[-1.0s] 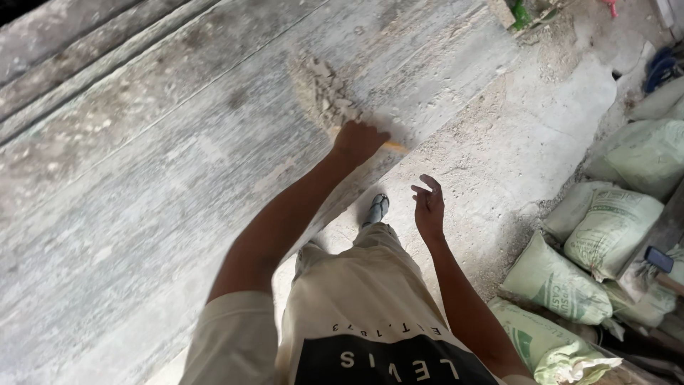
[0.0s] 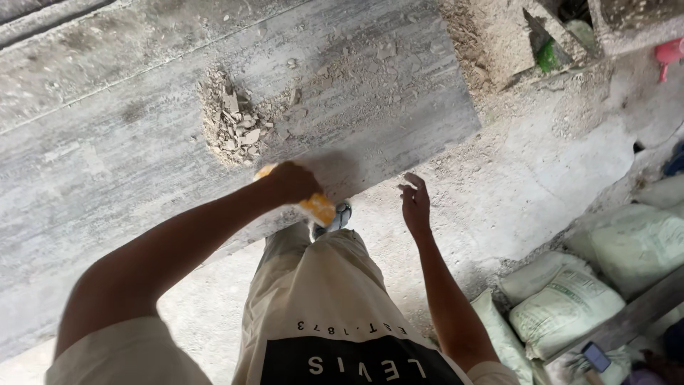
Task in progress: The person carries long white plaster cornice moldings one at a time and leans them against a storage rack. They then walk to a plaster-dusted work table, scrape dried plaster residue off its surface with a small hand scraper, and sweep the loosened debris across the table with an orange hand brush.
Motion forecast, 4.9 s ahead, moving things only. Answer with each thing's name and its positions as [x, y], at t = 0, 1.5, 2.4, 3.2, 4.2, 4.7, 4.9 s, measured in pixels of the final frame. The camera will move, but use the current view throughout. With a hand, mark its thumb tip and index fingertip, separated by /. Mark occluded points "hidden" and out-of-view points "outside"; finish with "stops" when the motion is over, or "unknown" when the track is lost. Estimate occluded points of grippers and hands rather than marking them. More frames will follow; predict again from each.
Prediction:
orange plastic hand scraper: [299, 197] [323, 157] [220, 203] [199, 148] [282, 73] [320, 44] [302, 37]
pile of plaster debris: [233, 120] [233, 120] [233, 120] [233, 120] [310, 69] [333, 78] [350, 64]
left hand: [319, 197]/[329, 195] [328, 170]/[327, 165] [228, 211]/[238, 201] [198, 132]/[191, 125] [267, 68]/[253, 50] [320, 39]/[297, 13] [299, 29]/outside
right hand: [404, 172]/[404, 156] [386, 116]/[391, 96] [384, 117]/[387, 95] [368, 111]/[367, 90] [367, 109]/[367, 87] [356, 98]/[359, 76] [375, 83]/[381, 58]

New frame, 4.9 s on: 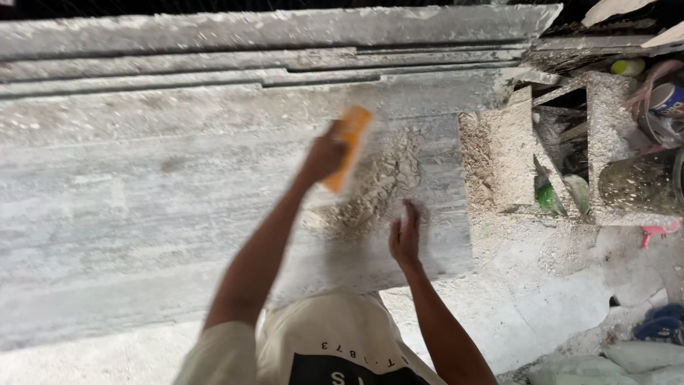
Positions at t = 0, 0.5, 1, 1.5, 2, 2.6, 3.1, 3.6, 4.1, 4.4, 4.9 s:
orange plastic hand scraper: [346, 149] [389, 153] [275, 215] [279, 237] [301, 226] [291, 240] [280, 306] [309, 284] [425, 220] [389, 258] [435, 259]
pile of plaster debris: [379, 184] [405, 187] [426, 196] [426, 196] [426, 196] [426, 196] [426, 196] [426, 196] [421, 192] [432, 201] [432, 201]
left hand: [345, 143]/[342, 116] [395, 142]/[380, 119] [283, 202]/[273, 194] [271, 225]/[258, 215] [294, 212]/[275, 197] [283, 237]/[268, 226] [286, 321]/[281, 309] [312, 284]/[319, 281] [440, 211]/[433, 217] [400, 257]/[406, 253] [435, 270]/[447, 264]
right hand: [396, 208]/[408, 187] [458, 192]/[472, 171] [457, 192]/[469, 173] [458, 193]/[461, 181] [464, 193]/[456, 189] [460, 193]/[468, 181] [362, 232]/[360, 227] [453, 252]/[451, 243] [495, 241]/[483, 233] [497, 244]/[484, 236] [487, 237]/[458, 237]

